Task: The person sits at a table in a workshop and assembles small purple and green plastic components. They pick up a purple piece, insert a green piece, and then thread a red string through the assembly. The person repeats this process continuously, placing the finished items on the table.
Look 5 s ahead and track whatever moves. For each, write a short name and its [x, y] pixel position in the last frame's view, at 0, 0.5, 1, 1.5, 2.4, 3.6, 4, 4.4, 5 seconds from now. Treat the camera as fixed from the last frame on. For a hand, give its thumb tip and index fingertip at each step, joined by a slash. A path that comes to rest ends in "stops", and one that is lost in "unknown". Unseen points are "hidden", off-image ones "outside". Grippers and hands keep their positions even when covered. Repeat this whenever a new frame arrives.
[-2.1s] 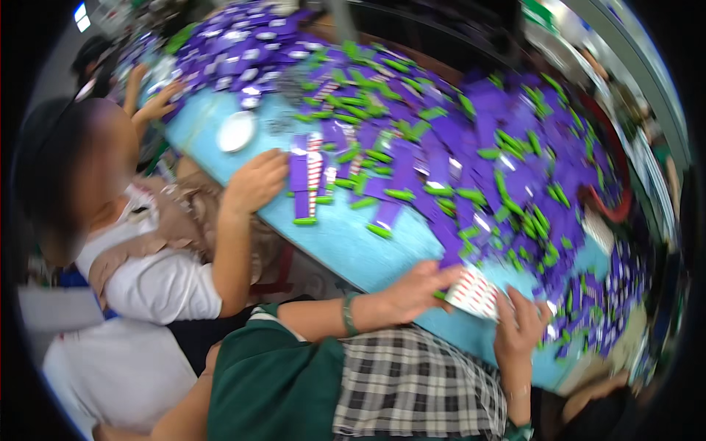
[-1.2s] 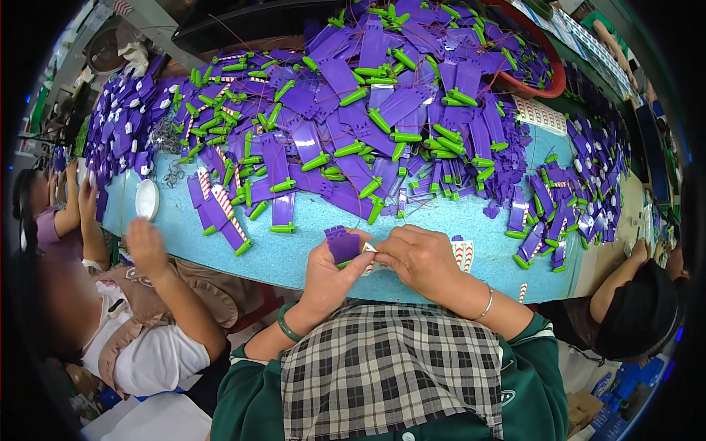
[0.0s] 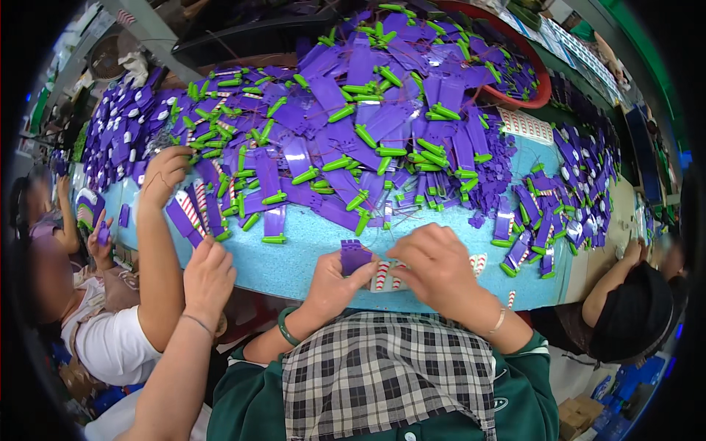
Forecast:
sheet of red and white striped stickers: [425, 273] [413, 277] [408, 272] [405, 286] stops
wide purple piece with green end and red string: [355, 259] [361, 254] [355, 251] [352, 249] [337, 249] [361, 242] [364, 248] [374, 253] [380, 284]
red and white striped sticker: hidden hidden hidden hidden [370, 244] [379, 248] [384, 251] [391, 255] [380, 288]
left hand: [376, 266]/[376, 269] [377, 263]/[383, 266] [373, 259]/[376, 265] [359, 251]/[355, 243] [360, 256]/[363, 260] [364, 263]/[374, 223] [380, 263]/[384, 244] [380, 266]/[390, 256] [388, 266]/[390, 283]
right hand: [400, 271]/[399, 257] [383, 266]/[387, 260] [380, 264]/[382, 258] [410, 264]/[424, 255] [379, 255]/[381, 237] [377, 255]/[386, 252] [381, 256]/[391, 256] [377, 261]/[386, 241] [396, 252]/[371, 251]

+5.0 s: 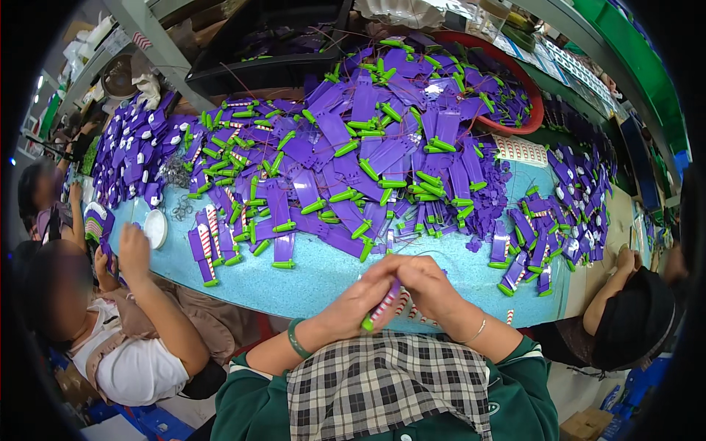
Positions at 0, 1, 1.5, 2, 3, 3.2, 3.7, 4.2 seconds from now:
wide purple piece with green end and red string: [383, 304] [395, 307] [452, 265] [454, 261] [393, 275] [398, 287] [333, 241] [405, 282]
red and white striped sticker: [383, 308] [403, 293] [438, 277] [468, 261] [405, 276] [391, 269] [347, 246] hidden
narrow purple insert with green end: hidden hidden [391, 237] [393, 241] [421, 295] [413, 304] hidden hidden
small purple cap: hidden [445, 277] [445, 277] [445, 277] hidden hidden [440, 275] [413, 275]
left hand: [391, 288]/[392, 304] [384, 313]/[390, 314] [422, 267]/[421, 263] [386, 224]/[391, 221] [406, 288]/[410, 274] [403, 297]/[406, 286] [342, 239]/[345, 229] [411, 290]/[409, 284]
right hand: [398, 275]/[374, 274] [393, 302]/[396, 324] [447, 273]/[449, 258] [457, 277]/[459, 248] [410, 302]/[409, 268] [422, 296]/[422, 279] [440, 279]/[447, 274] [418, 279]/[424, 276]

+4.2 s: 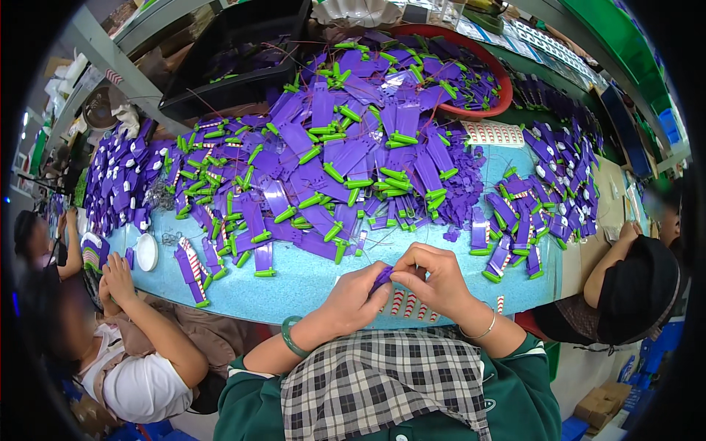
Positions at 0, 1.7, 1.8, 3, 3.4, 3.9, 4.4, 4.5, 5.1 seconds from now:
sheet of red and white striped stickers: [402, 304] [403, 294] [403, 295] [388, 292] stops
wide purple piece with green end and red string: hidden [356, 271] [357, 273] [343, 264] [360, 255] [363, 256] [366, 264] [369, 263] [387, 284]
red and white striped sticker: hidden hidden hidden [368, 264] [380, 265] [380, 265] [384, 268] [386, 271] [376, 291]
left hand: [390, 287]/[387, 280] [356, 285]/[344, 258] [361, 284]/[355, 265] [363, 275]/[364, 274] [362, 264]/[364, 238] [365, 272]/[367, 236] [381, 280]/[383, 259] [383, 281]/[385, 261] [383, 269]/[396, 302]
right hand: [394, 276]/[400, 272] [380, 290]/[378, 284] [381, 288]/[379, 283] [383, 264]/[386, 254] [382, 274]/[387, 270] [380, 273]/[387, 270] [382, 274]/[393, 275] [384, 273]/[397, 275] [375, 291]/[369, 274]

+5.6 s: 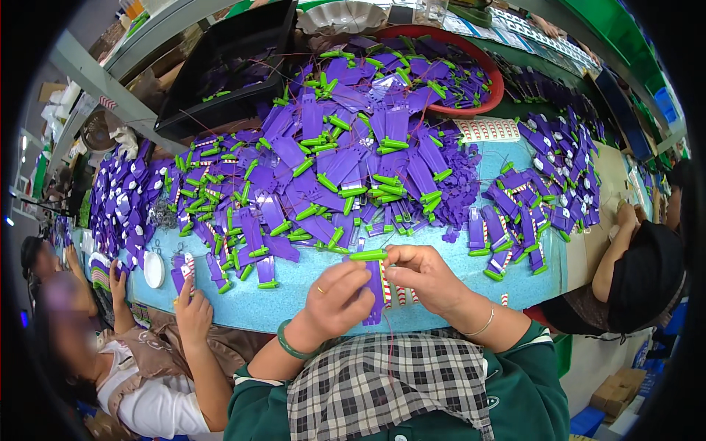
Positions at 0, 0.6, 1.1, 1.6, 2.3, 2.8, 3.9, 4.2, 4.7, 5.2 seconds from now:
wide purple piece with green end and red string: [372, 287] [390, 310] [407, 264] [420, 259] [409, 271] [403, 269] [372, 276] [370, 280] [376, 297] [297, 276]
red and white striped sticker: [385, 287] hidden hidden [433, 257] [420, 269] [417, 266] [381, 271] [385, 282] [348, 277] [309, 271]
narrow purple insert with green end: hidden hidden hidden [377, 225] [383, 267] [372, 269] [401, 284] [388, 301] [379, 319] [317, 294]
left hand: [366, 292]/[367, 294] [375, 310]/[379, 315] [394, 267]/[393, 261] [378, 244]/[373, 235] [378, 277]/[376, 262] [369, 276]/[369, 261] [390, 281]/[389, 275] [374, 262]/[384, 278] [386, 288]/[383, 297] [290, 253]/[295, 253]
right hand: [386, 272]/[379, 272] [382, 295]/[391, 314] [418, 272]/[418, 259] [425, 275]/[420, 252] [418, 282]/[414, 260] [413, 285]/[409, 264] [392, 295]/[397, 275] [381, 313]/[392, 291] [389, 297]/[398, 293] [459, 245]/[457, 240]

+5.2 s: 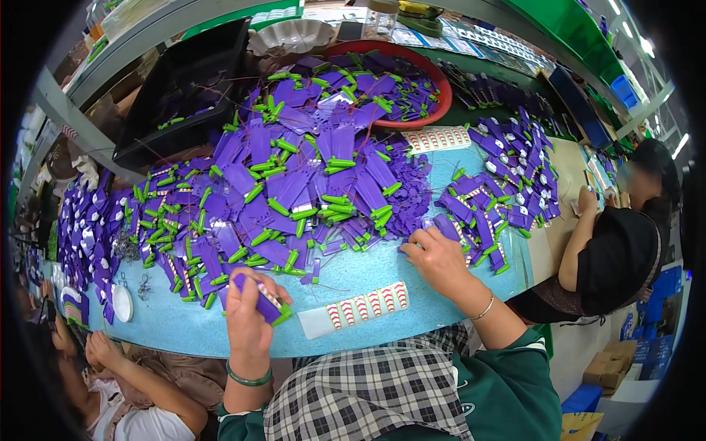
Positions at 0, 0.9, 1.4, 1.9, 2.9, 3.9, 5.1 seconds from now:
wide purple piece with green end and red string: [259, 301] [220, 323] [198, 331] [198, 334] [201, 333] stops
narrow purple insert with green end: [280, 318] [243, 337] hidden hidden hidden hidden hidden
small purple cap: [406, 247] [236, 314] [207, 315] [206, 322] [210, 316] [212, 315] [216, 317]
left hand: [250, 279]/[255, 279] [227, 311]/[222, 308] [201, 316]/[196, 317] [200, 320]/[195, 322] [205, 318]/[199, 320] [206, 317]/[201, 319] [211, 319]/[204, 321]
right hand: [418, 256]/[415, 252] [231, 303]/[232, 300] [237, 326]/[204, 303] [243, 320]/[202, 312] [247, 323]/[210, 309] [251, 323]/[211, 309] [250, 315]/[213, 298]

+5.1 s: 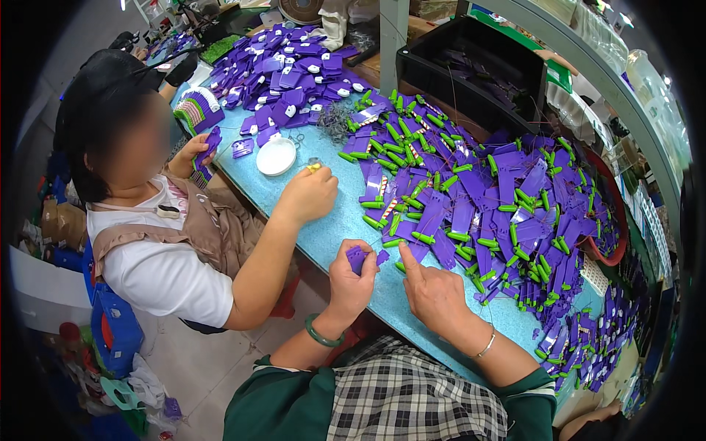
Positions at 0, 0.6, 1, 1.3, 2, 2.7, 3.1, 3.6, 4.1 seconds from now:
wide purple piece with green end and red string: [357, 259] [392, 269] [445, 303] [464, 314] [545, 341] hidden hidden hidden hidden
small purple cap: [383, 258] [415, 275] [452, 299] [470, 311] hidden hidden hidden hidden hidden
wide purple piece with green end and red string: hidden hidden hidden hidden hidden [459, 222] [544, 195] [469, 298] [485, 303]
red and white striped sticker: hidden hidden hidden hidden [470, 338] [470, 338] [472, 336] [495, 334] [506, 316]
wide purple piece with green end and red string: hidden hidden hidden hidden hidden hidden [516, 304] [446, 301] [446, 301]
left hand: [375, 254]/[369, 251] [405, 267]/[404, 266] [449, 312]/[450, 306] [466, 322]/[462, 318] [465, 260]/[464, 244] [465, 214]/[475, 207] [548, 212]/[550, 200] [473, 309]/[478, 301] [494, 320]/[492, 319]
right hand: [415, 283]/[405, 245] [424, 276]/[425, 270] [457, 305]/[462, 301] [472, 313]/[480, 310] [561, 325]/[564, 324] [473, 339]/[486, 323] [472, 337]/[477, 326] [495, 338]/[498, 334] [509, 328]/[521, 313]

